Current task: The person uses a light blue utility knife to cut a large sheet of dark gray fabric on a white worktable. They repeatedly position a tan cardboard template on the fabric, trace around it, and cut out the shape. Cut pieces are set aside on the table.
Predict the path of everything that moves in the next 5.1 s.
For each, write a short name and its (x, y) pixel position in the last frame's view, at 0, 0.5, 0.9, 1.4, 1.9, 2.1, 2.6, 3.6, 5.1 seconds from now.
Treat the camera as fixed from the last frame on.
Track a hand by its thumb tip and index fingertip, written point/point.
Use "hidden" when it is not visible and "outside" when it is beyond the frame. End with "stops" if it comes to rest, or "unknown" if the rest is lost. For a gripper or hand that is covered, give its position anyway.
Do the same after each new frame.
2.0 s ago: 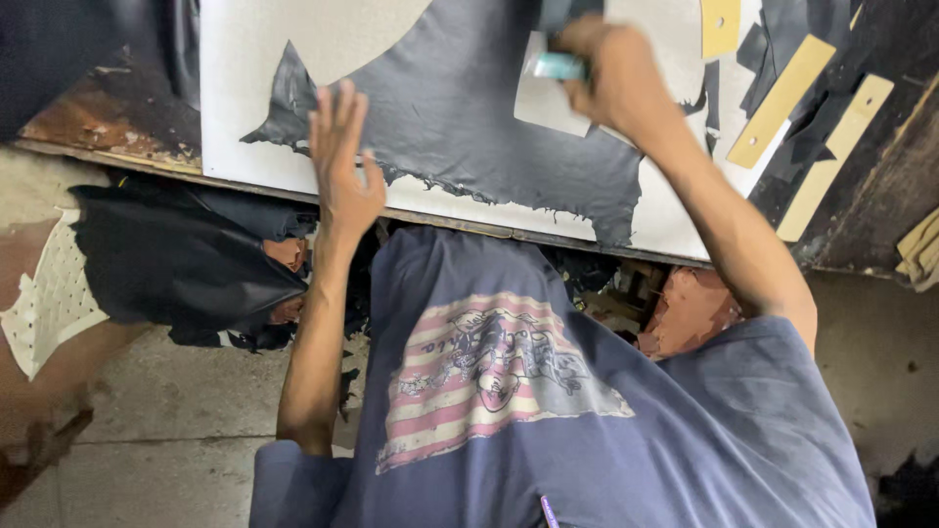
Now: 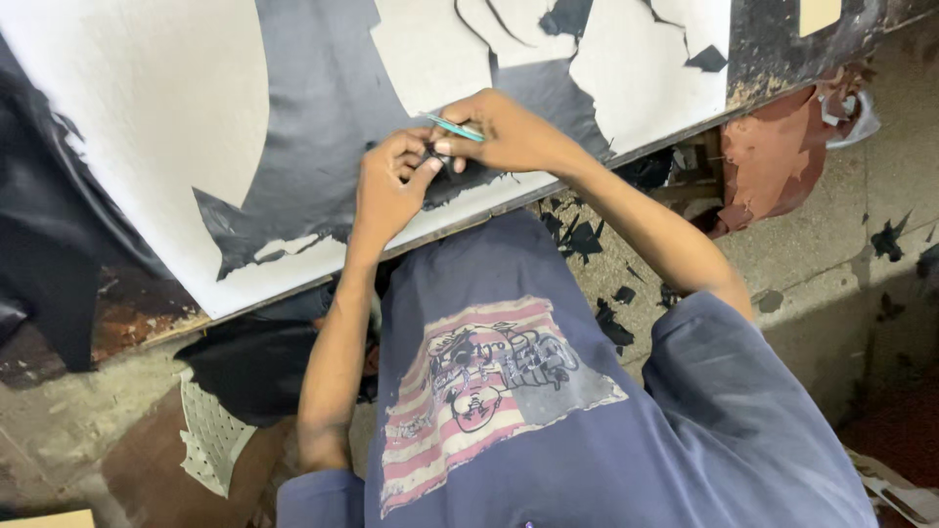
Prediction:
light blue utility knife: (456, 128) (527, 109) (582, 95) (648, 79) (594, 102) (587, 122) (612, 128) (488, 115) (209, 175)
curved tan cardboard template: hidden hidden hidden (543, 39) (384, 127) (387, 134) (397, 123) (401, 121) (353, 156)
dark gray fabric sheet: (323, 132) (323, 132) (323, 132) (323, 132) (323, 132) (323, 132) (323, 132) (380, 175) (319, 88)
left hand: (421, 149)/(410, 146) (206, 80)/(195, 65) (278, 206)/(267, 190) (267, 225)/(235, 209) (268, 228)/(253, 209) (274, 229)/(251, 210) (268, 220)/(243, 202) (250, 226)/(208, 232) (253, 247)/(216, 253)

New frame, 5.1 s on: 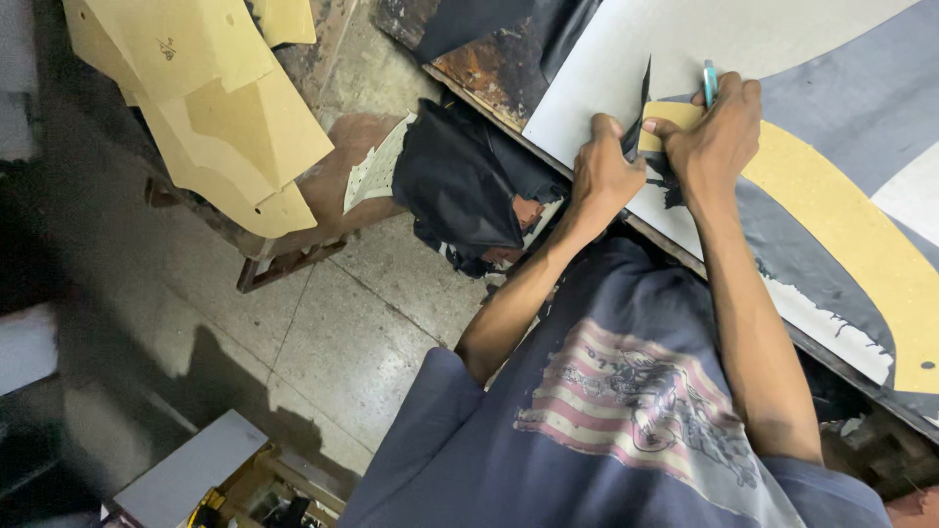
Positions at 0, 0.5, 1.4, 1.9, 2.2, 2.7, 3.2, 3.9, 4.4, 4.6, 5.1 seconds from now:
light blue utility knife: (710, 85) (723, 97) outside outside outside outside outside outside outside outside (853, 104)
curved tan cardboard template: (836, 213) (877, 231) (819, 207) (839, 216) (880, 214) (934, 230) outside outside (929, 216) (902, 192) (898, 184)
dark gray fabric sheet: (836, 117) (882, 103) outside stops
left hand: (633, 156)/(610, 130) (662, 158)/(676, 135) (548, 147)/(544, 111) (641, 154)/(642, 122) (681, 157)/(695, 129) (737, 155)/(760, 126) (777, 217)/(798, 135) (761, 220)/(781, 146) (779, 213)/(777, 140) (784, 211)/(782, 137) (781, 210)/(779, 153)
right hand: (647, 127)/(707, 106) (692, 126)/(725, 107) (918, 391)/outside (910, 374)/outside (934, 384)/outside outside outside outside outside outside (748, 110)/(750, 70)

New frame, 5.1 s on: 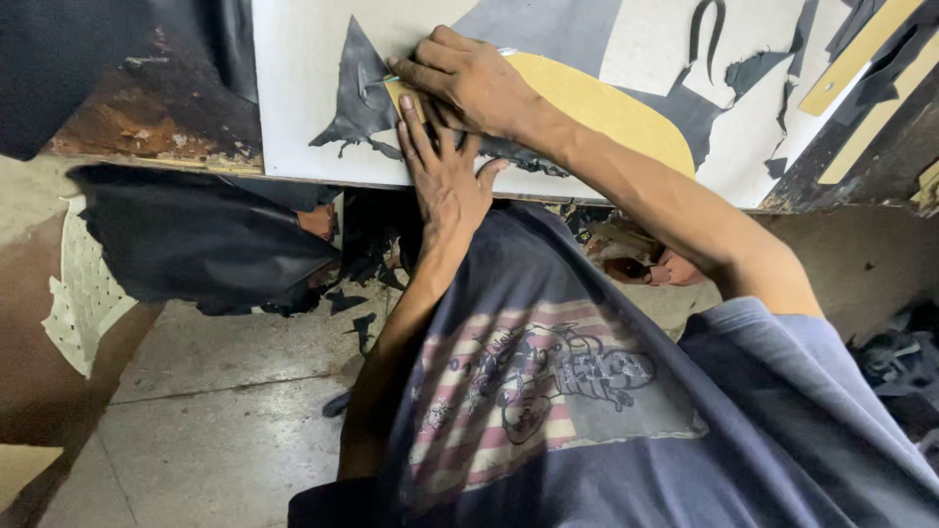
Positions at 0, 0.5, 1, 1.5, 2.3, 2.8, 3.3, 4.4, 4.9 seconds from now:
light blue utility knife: (503, 53) (525, 43) (676, 125) (695, 186) (675, 197) (624, 238) (648, 198) hidden hidden
curved tan cardboard template: (572, 97) (576, 84) (577, 97) (561, 112) (585, 102) (615, 120) (536, 97) (556, 38) (535, 19)
left hand: (508, 159)/(475, 109) (515, 144)/(483, 102) (563, 171)/(553, 112) (587, 186)/(601, 137) (631, 201)/(671, 180) (629, 203)/(659, 185) (479, 144)/(512, 97) (451, 5)/outside outside
right hand: (423, 93)/(397, 56) (449, 89)/(432, 55) (613, 120)/(614, 90) (676, 179)/(685, 160) (677, 196)/(685, 188) (631, 239)/(627, 231) (646, 215)/(650, 203) (368, 58)/(365, 14) (400, 123)/(381, 62)

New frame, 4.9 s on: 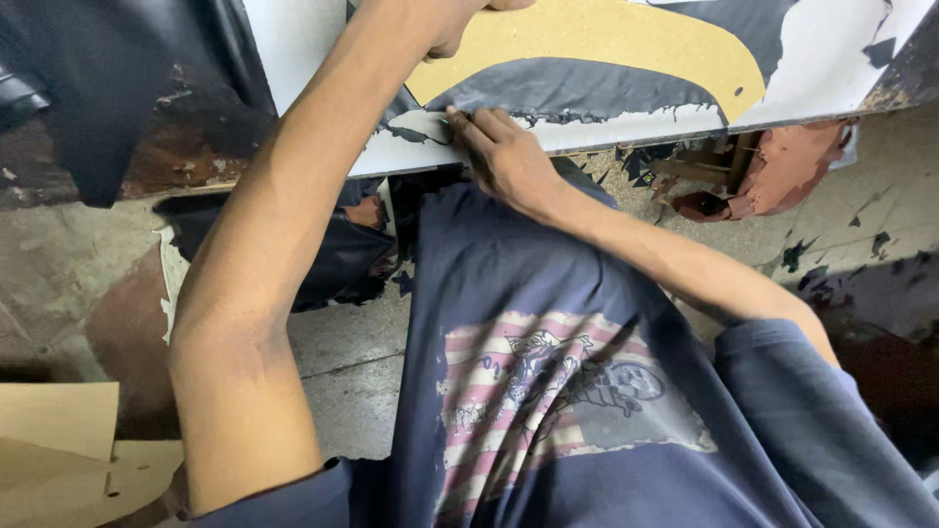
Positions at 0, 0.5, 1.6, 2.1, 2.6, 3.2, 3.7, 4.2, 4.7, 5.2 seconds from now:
light blue utility knife: hidden (517, 74) hidden (713, 153) (718, 161) (723, 170) (767, 159) (767, 127) (756, 184) (742, 200)
curved tan cardboard template: (594, 29) (589, 36) (540, 66) (578, 91) (580, 92) (601, 91) hidden hidden hidden hidden
left hand: (499, 24)/(511, 1) (499, 15)/outside (413, 91)/(472, 47) (515, 129)/(530, 96) (679, 123)/(649, 80) (670, 124)/(653, 85) unknown
right hand: (469, 157)/(447, 107) (444, 120)/(417, 96) (725, 161)/(719, 144) (717, 168)/(726, 151) (710, 161)/(716, 139) (727, 189)/(737, 163) (773, 173)/(774, 158) (734, 144)/(772, 128) (740, 177)/(747, 178) (736, 195)/(739, 192)

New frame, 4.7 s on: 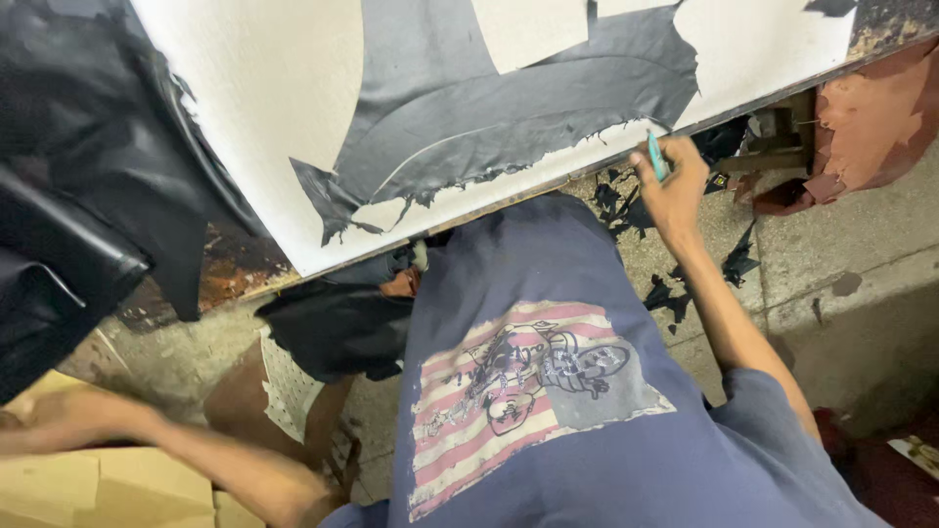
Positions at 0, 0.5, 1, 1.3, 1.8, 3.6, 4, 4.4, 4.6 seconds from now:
light blue utility knife: (656, 155) (632, 179) (661, 79) (550, 159) (572, 41) hidden hidden (488, 107) (395, 149)
curved dark gray fabric piece: (506, 106) (506, 106) (506, 106) (506, 106) (413, 101) hidden hidden hidden hidden
left hand: (13, 359)/(7, 345) outside (472, 149)/(477, 135) (464, 142)/(460, 126) (286, 180)/(281, 178) (456, 128)/(423, 91) (541, 119)/(524, 69) (363, 166)/(340, 136) (313, 151)/(302, 138)
right hand: (634, 155)/(644, 153) (620, 176)/(623, 173) (626, 155)/(659, 54) (555, 195)/(541, 174) (550, 69)/(567, 56) unknown

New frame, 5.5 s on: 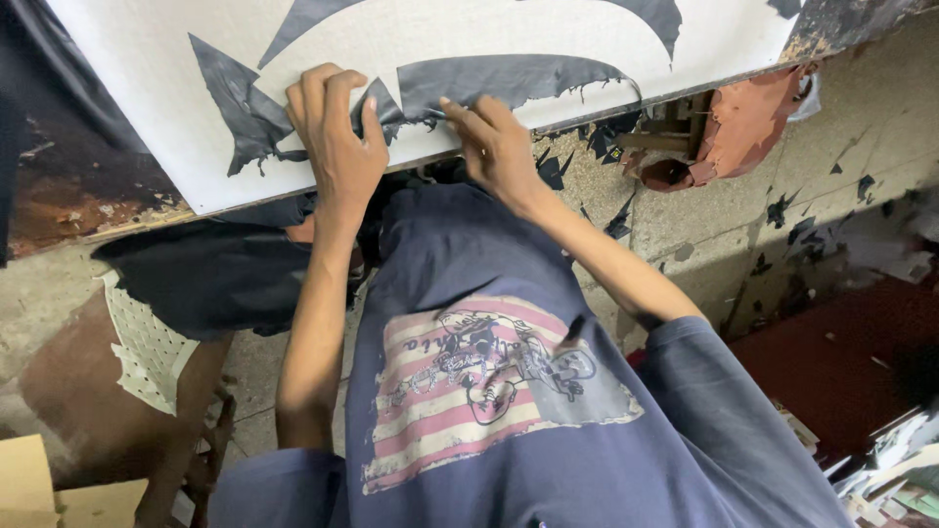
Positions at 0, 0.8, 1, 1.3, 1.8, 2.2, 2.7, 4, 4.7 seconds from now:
light blue utility knife: (440, 113) (598, 96) (660, 98) (595, 105) (578, 83) (587, 114) (748, 75) outside (702, 72)
dark gray fabric sheet: (308, 18) (308, 18) (308, 18) (308, 18) (308, 18) (308, 18) (308, 18) (308, 18) (590, 22)
small rectangular dark fabric piece: (477, 79) (477, 79) (477, 79) (477, 79) (477, 79) (477, 79) (687, 83) hidden hidden
left hand: (378, 106)/(368, 87) (429, 120)/(426, 92) (427, 121)/(428, 94) (493, 117)/(509, 72) (543, 111)/(560, 67) (549, 106)/(566, 58) (693, 67)/(693, 57) (420, 145)/(409, 133) outside
right hand: (458, 130)/(442, 102) (539, 125)/(516, 85) (593, 101)/(575, 81) (594, 115)/(595, 94) (574, 76)/(584, 54) (595, 120)/(595, 104) (703, 90)/(701, 65) outside (659, 47)/(683, 47)

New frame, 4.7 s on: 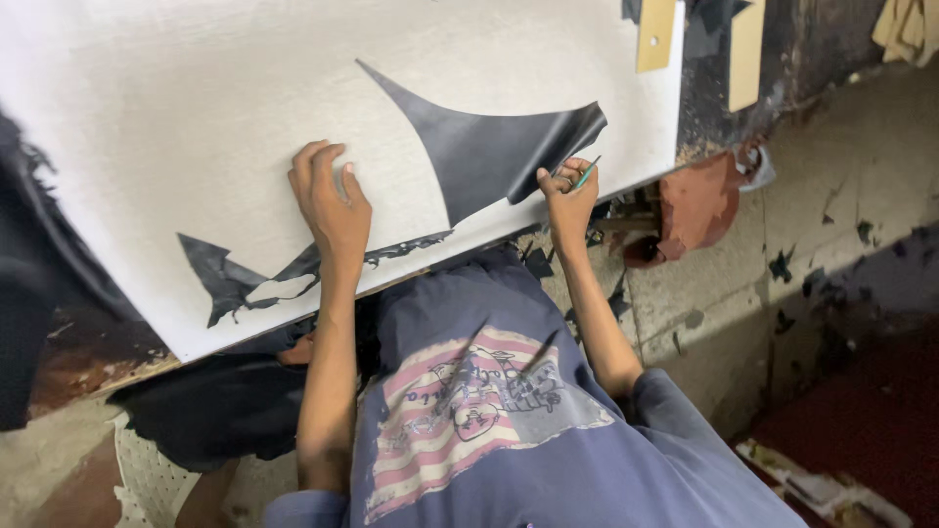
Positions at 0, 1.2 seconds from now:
light blue utility knife: (585, 175) (771, 46)
dark gray fabric sheet: (491, 154) (509, 145)
straight tan cardboard template: (745, 56) (785, 40)
left hand: (351, 174)/(344, 153) (597, 164)/(586, 120)
right hand: (543, 165)/(565, 159) (728, 65)/(774, 39)

